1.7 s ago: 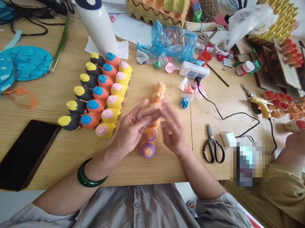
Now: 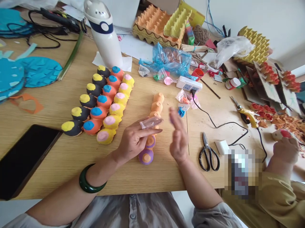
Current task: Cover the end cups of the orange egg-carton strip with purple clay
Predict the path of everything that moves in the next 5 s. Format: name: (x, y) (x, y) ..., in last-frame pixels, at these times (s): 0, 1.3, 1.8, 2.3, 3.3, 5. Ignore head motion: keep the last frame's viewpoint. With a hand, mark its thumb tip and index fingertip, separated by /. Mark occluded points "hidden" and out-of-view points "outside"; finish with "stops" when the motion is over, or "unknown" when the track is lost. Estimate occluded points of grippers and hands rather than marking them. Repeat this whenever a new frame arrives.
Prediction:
small clear plastic bag: (150, 123) (155, 125) (159, 75) (149, 69) (146, 80) (146, 80)
left hand: (150, 130)/(164, 131) (155, 130)/(161, 114) (147, 121)/(152, 119) (143, 118)/(148, 117) (142, 118)/(148, 116) (153, 108)/(164, 105)
right hand: (170, 131)/(168, 113) (160, 124)/(163, 128) (167, 73)/(166, 79) (158, 62)/(156, 68) (157, 72)/(156, 73) (139, 115)/(133, 91)

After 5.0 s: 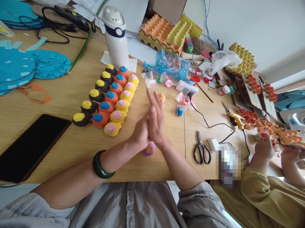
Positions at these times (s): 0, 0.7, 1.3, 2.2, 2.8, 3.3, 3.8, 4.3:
lump of purple clay: hidden (150, 119) (162, 119) (158, 123) (156, 120) (156, 125) (156, 128) (172, 117)
left hand: (159, 105)/(167, 104) (152, 112)/(152, 113) (156, 123)/(162, 112) (155, 125)/(159, 121) (154, 122)/(156, 117) (153, 124)/(158, 122) (154, 125)/(158, 124) (147, 112)/(151, 116)
right hand: (147, 110)/(143, 90) (148, 122)/(145, 113) (161, 116)/(157, 120) (158, 121)/(154, 119) (157, 119)/(156, 119) (155, 121)/(155, 126) (156, 123)/(156, 127) (173, 115)/(169, 114)

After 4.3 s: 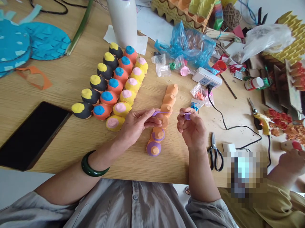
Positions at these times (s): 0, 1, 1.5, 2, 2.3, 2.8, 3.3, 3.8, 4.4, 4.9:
lump of purple clay: (187, 116) (183, 118) (183, 122) (180, 123) (177, 124) (178, 124) (174, 127) (177, 126) (166, 122) (177, 128)
left hand: (156, 108)/(160, 112) (159, 110)/(161, 109) (158, 111)/(158, 110) (158, 110)/(161, 110) (162, 115)/(166, 111) (164, 116)/(171, 119) (166, 122)/(166, 121) (162, 115)/(163, 127) (165, 122)/(167, 117) (160, 115)/(159, 117)
right hand: (188, 114)/(184, 112) (184, 111)/(181, 110) (180, 115)/(177, 109) (173, 116)/(170, 114) (163, 123)/(162, 119) (166, 117)/(167, 125) (177, 112)/(168, 128) (166, 121)/(164, 122) (167, 118)/(165, 132) (183, 107)/(164, 117)

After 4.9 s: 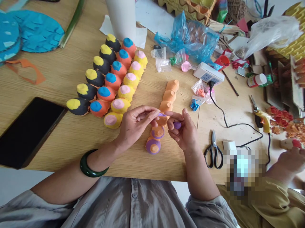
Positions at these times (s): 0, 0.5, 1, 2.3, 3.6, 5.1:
lump of purple clay: (177, 125) (176, 125) (176, 125) (174, 124) (176, 123) (161, 121)
left hand: (160, 112)/(159, 114) (161, 110)/(160, 114) (164, 114)/(162, 119) (165, 116)/(160, 122) (157, 109)/(154, 123) (163, 131)/(162, 131)
right hand: (185, 103)/(164, 114) (176, 113)/(169, 108) (163, 120)/(161, 119) (161, 121)/(162, 119) (165, 117)/(165, 117) (164, 117)/(163, 120)

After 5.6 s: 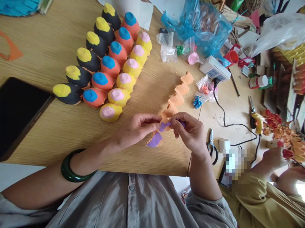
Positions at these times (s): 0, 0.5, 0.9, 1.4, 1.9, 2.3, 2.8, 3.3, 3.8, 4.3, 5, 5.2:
orange egg-carton strip: (171, 110) (168, 109) (180, 102) (187, 98) (190, 95) (186, 94) (187, 94) (183, 94) (175, 93) (172, 89) (177, 90) (176, 92)
lump of purple clay: (181, 125) (175, 125) (190, 126) hidden hidden hidden hidden hidden hidden hidden hidden hidden
left hand: (163, 125)/(166, 127) (164, 124)/(160, 128) (166, 126)/(158, 128) (168, 129)/(161, 130) (164, 119)/(163, 130) (167, 118)/(163, 128) (166, 121)/(164, 132) (165, 122)/(162, 134) (170, 126)/(159, 135) (166, 124)/(156, 133) (165, 123)/(159, 129) (169, 130)/(161, 133)
right hand: (171, 119)/(169, 124) (162, 117)/(164, 124) (196, 108)/(187, 109) (178, 114)/(167, 111) (172, 119)/(169, 111) (169, 118)/(167, 111) (170, 117)/(168, 112) (166, 118)/(166, 111) (167, 117)/(164, 117) (164, 121)/(159, 118) (169, 120)/(165, 121) (171, 127)/(166, 123)

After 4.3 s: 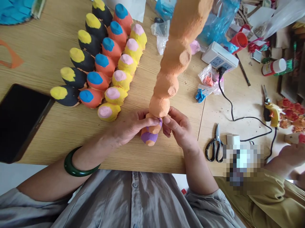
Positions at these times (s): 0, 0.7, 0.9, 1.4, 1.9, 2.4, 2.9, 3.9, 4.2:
orange egg-carton strip: (168, 82) (173, 83) (171, 85) (180, 89) (187, 86) (186, 86) (184, 87) (173, 87) (175, 86)
left hand: (164, 120)/(154, 130) (161, 119)/(158, 126) (167, 127)/(160, 131) (165, 127)/(160, 133) (158, 116)/(159, 134) (161, 122)/(160, 132) (162, 122)/(157, 132) (165, 127)/(156, 131) (162, 121)/(157, 130)
right hand: (162, 117)/(157, 115) (167, 116)/(163, 117) (169, 124)/(165, 119) (172, 120)/(171, 120) (181, 113)/(173, 114) (183, 108)/(175, 115) (174, 117)/(170, 118) (164, 117)/(166, 121) (162, 116)/(168, 123)

